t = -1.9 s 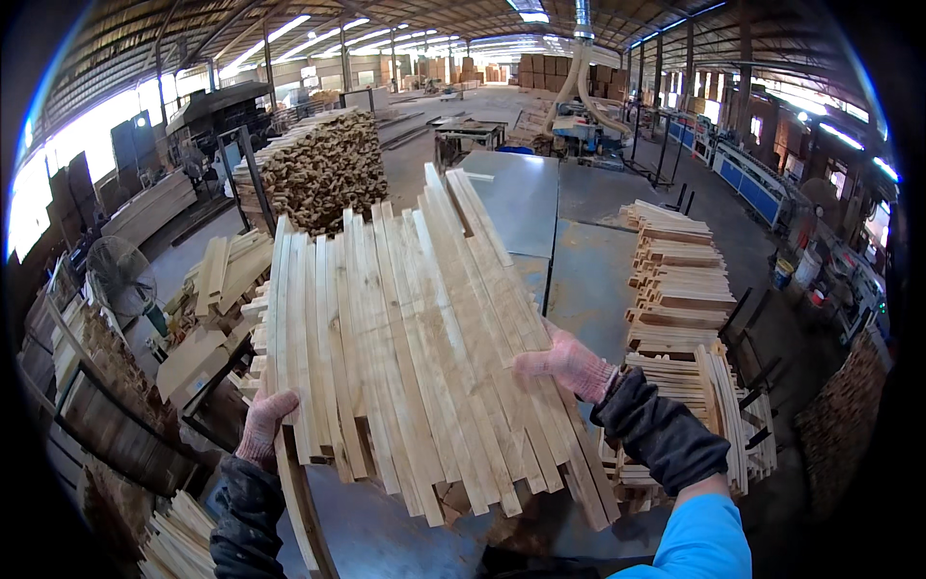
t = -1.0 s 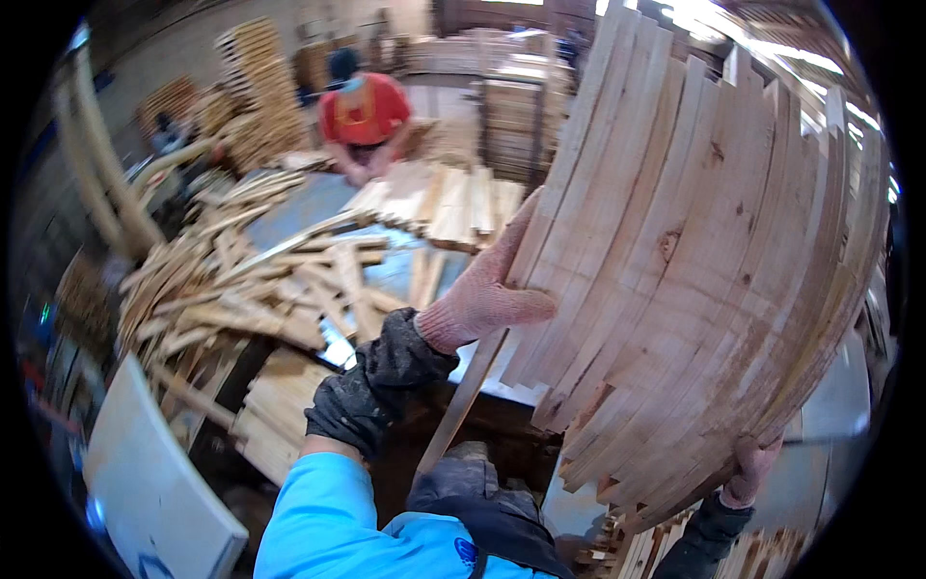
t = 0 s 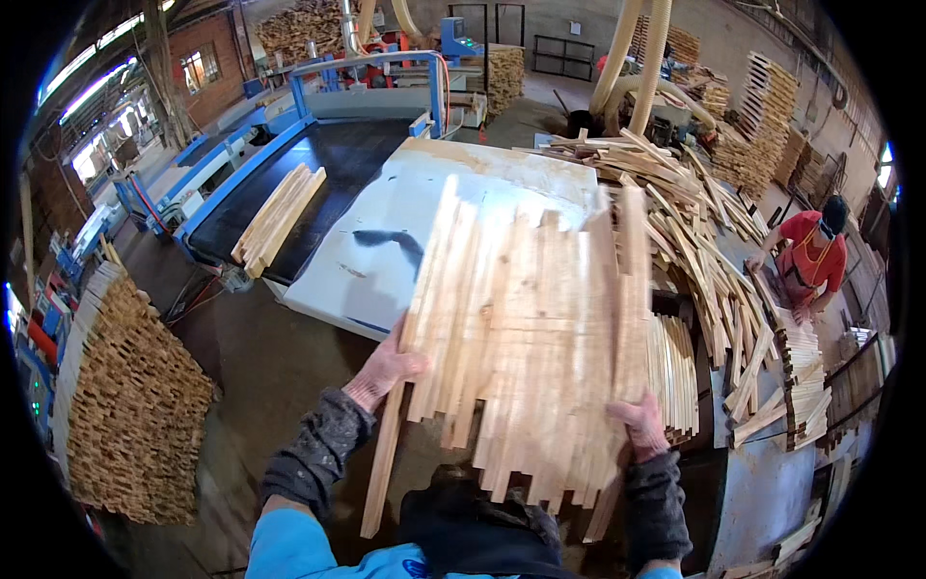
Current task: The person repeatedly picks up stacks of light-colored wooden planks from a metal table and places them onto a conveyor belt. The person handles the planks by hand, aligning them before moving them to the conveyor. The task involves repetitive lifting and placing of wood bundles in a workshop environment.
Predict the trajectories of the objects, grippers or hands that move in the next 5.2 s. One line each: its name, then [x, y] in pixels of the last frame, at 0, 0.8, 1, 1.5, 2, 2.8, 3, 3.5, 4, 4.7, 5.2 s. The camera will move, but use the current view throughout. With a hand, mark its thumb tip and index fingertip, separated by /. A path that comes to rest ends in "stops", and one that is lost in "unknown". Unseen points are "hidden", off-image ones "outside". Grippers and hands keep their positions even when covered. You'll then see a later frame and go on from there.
wide bundle of wooden slats: [521, 347] [406, 264] [387, 246] [350, 234] [295, 221] [283, 207] [283, 207] [283, 207] [283, 207] [282, 214] [256, 200]
small bundle of wooden slats: [278, 217] [278, 217] [278, 217] [278, 217] [252, 204] [242, 194] [242, 194] [242, 194] [242, 194] [242, 194] [229, 193]
long wooden slat: [408, 347] [328, 258] [325, 227] [256, 198] [238, 210] [225, 213] [218, 218] [220, 217] [226, 216] [220, 207] [206, 189]
narrow bunch of long slats: hidden hidden hidden hidden hidden [294, 195] [249, 192] [222, 216] [232, 217] [225, 209] [210, 188]
left hand: [428, 361]/[423, 310] [349, 259]/[353, 252] [339, 243]/[343, 234] [253, 222]/[254, 225] [240, 217]/[245, 216] [232, 208]/[236, 212] [232, 207]/[233, 211] [231, 205]/[234, 214] [232, 214]/[231, 206] [226, 220]/[228, 202] [201, 217]/[208, 210]
right hand: [610, 408]/[622, 373] [453, 286]/[472, 270] [430, 266]/[451, 255] [369, 250]/[395, 240] [311, 231]/[335, 225] [280, 196]/[300, 198] [244, 184]/[253, 192] [212, 209]/[223, 214] [289, 200]/[309, 199] [323, 218]/[337, 234] [305, 208]/[319, 219]

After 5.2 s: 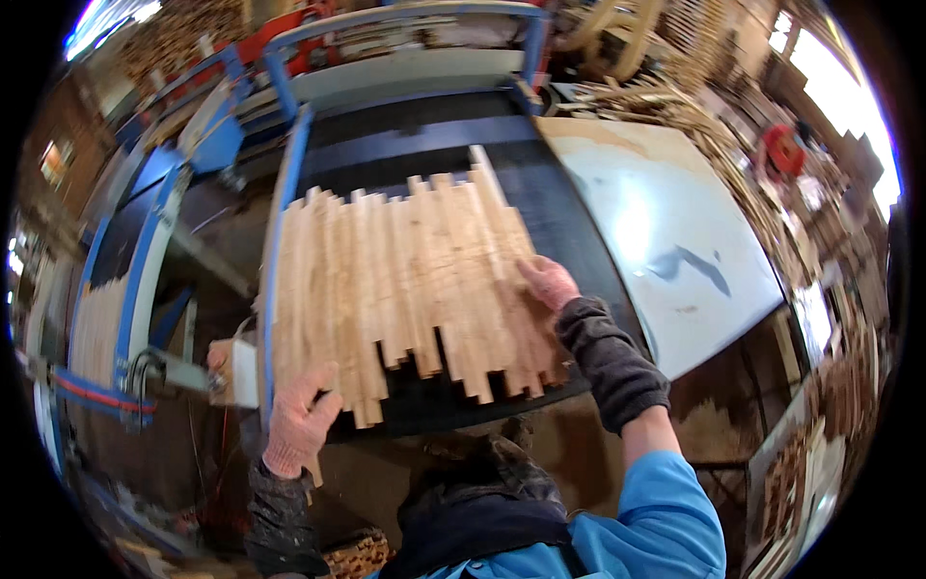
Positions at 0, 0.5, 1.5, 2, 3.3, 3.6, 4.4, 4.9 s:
wide bundle of wooden slats: [420, 287] [491, 273] stops
layer of pale wooden slats: hidden [874, 373] [874, 373] [874, 373] [860, 389] stops
left hand: [340, 396]/[337, 369] [635, 452]/[638, 438] [783, 372]/[778, 372] [802, 364]/[796, 365] [864, 364]/[866, 359] [865, 369]/[866, 359] [873, 355]/[869, 351] [870, 356]/[868, 350]
right hand: [527, 263]/[534, 268] [650, 438]/[642, 431] [758, 427]/[748, 427] [795, 393]/[788, 394] unknown

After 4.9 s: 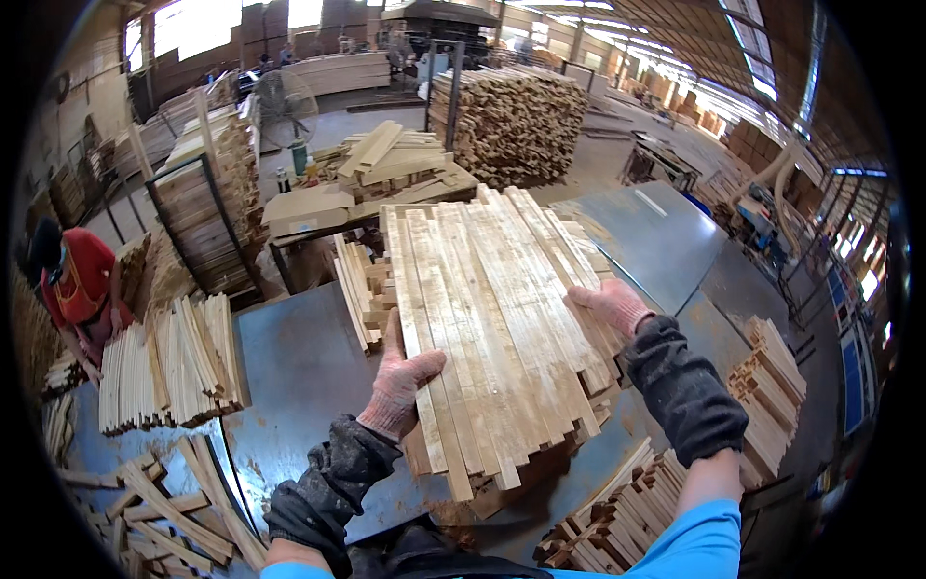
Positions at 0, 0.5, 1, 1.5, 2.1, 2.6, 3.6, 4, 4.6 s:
layer of pale wooden slats: [495, 326] [408, 338] outside hidden hidden hidden hidden hidden hidden
left hand: [443, 358]/[405, 309] [356, 480]/[268, 389] unknown
right hand: [572, 289]/[592, 303] [527, 285]/[531, 276] [204, 575]/[221, 565] unknown

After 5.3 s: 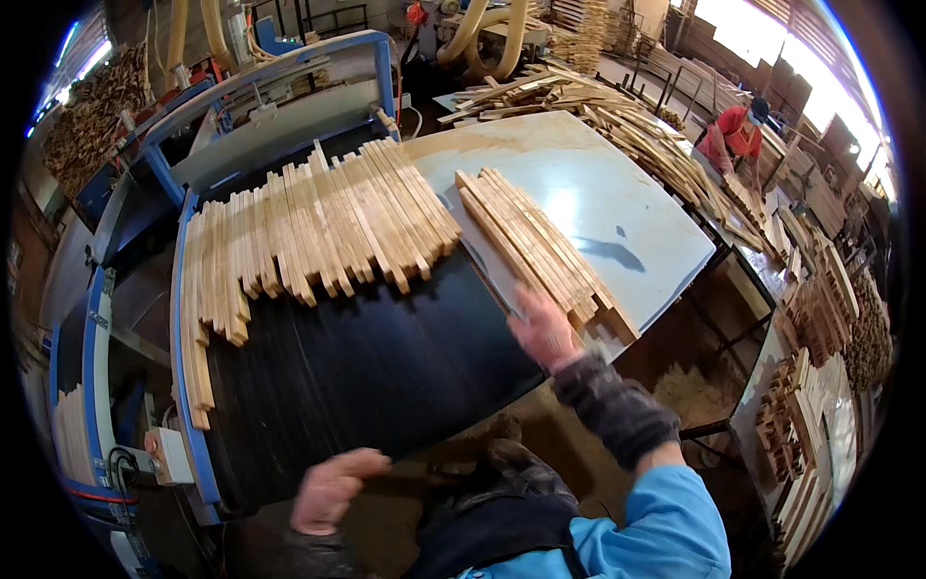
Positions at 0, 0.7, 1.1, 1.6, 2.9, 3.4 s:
left hand: [356, 479]/[374, 459] [619, 434]/[613, 430] [691, 404]/[681, 403] [731, 334]/[723, 333] [733, 243]/[731, 237] [748, 233]/[751, 231]
right hand: [514, 323]/[517, 292] [621, 503]/[622, 504] [658, 447]/[658, 452] [713, 413]/[712, 415] [762, 319]/[758, 324] [769, 283]/[766, 291]

